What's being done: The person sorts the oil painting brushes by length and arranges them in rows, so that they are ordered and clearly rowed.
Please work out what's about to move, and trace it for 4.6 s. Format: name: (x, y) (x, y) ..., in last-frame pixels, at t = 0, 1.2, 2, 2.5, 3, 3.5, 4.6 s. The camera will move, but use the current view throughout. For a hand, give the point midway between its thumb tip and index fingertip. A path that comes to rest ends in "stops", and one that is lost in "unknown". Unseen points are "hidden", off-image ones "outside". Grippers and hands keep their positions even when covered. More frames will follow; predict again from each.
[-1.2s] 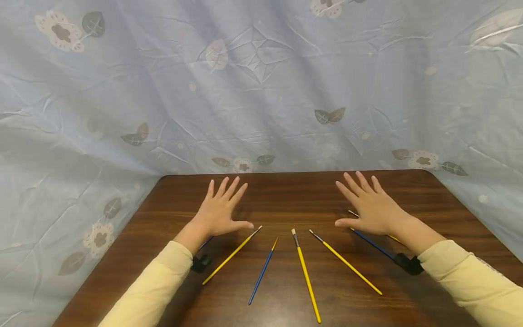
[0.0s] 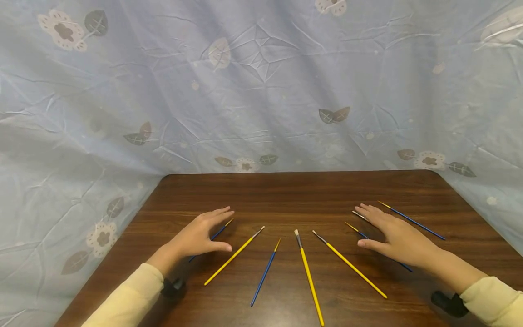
yellow paintbrush: (235, 255) (235, 255) (234, 256) (235, 256) (235, 254) (235, 253) (242, 241)
yellow paintbrush: (350, 264) (350, 264) (349, 264) (350, 264) (350, 262) (350, 261) (346, 243)
left hand: (233, 229) (244, 244) (247, 246) (246, 247) (245, 246) (244, 245) (249, 229)
right hand: (355, 224) (342, 252) (335, 256) (336, 256) (338, 255) (341, 255) (340, 238)

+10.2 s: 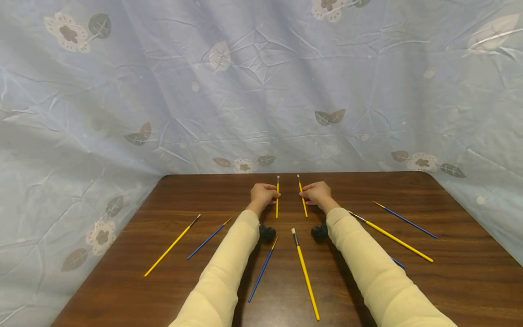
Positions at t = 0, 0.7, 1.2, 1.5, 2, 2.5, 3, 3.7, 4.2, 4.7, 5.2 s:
left hand: (278, 191) (278, 191) (278, 190) (275, 188) (270, 187) (258, 197) (229, 206) (183, 218) (178, 229) (182, 234) (184, 236)
right hand: (300, 191) (300, 191) (301, 189) (302, 187) (300, 187) (302, 203) (305, 223) (305, 243) (301, 259) (299, 262) (298, 266)

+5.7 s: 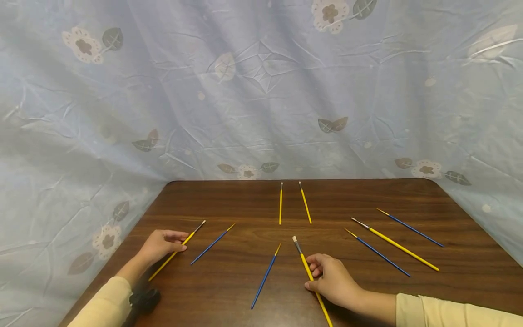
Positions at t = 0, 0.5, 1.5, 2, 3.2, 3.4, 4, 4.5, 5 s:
yellow paintbrush: (177, 251) (177, 252) (186, 239) (212, 230) (258, 209) (262, 206) (267, 203) stops
thick yellow paintbrush: (313, 282) (313, 278) (317, 261) (324, 240) (323, 205) stops
left hand: (188, 242) (187, 242) (193, 230) (216, 220) (258, 199) (262, 198) (268, 195) stops
right hand: (304, 274) (308, 270) (313, 256) (320, 236) (320, 201) stops

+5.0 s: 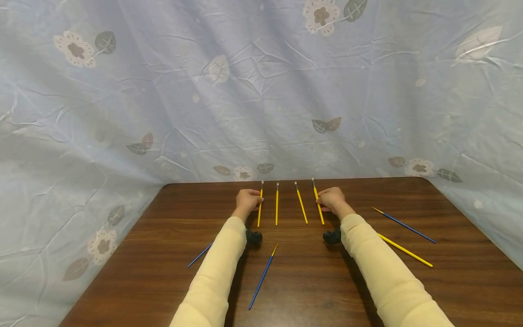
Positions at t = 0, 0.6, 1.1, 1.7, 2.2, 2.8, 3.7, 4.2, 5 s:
right hand: (315, 198) (315, 198) (315, 199) (316, 199) (316, 199) (318, 196) (340, 189) (356, 203) (380, 225)

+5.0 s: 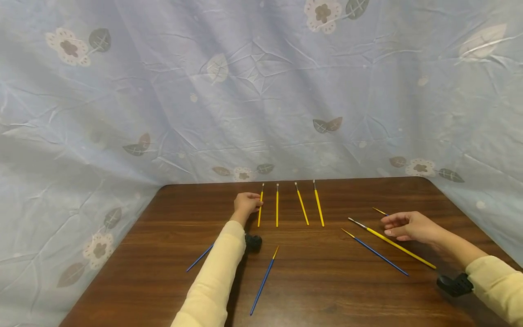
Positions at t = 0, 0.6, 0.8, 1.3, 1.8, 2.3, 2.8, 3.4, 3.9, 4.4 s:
yellow paintbrush: (392, 243) (397, 241) (399, 242) (403, 243) (409, 243) (397, 234) (382, 215) (359, 204) (352, 200) (345, 200)
right hand: (382, 227) (380, 234) (380, 235) (380, 235) (381, 234) (372, 225) (362, 207) (346, 195) (342, 192) (337, 193)

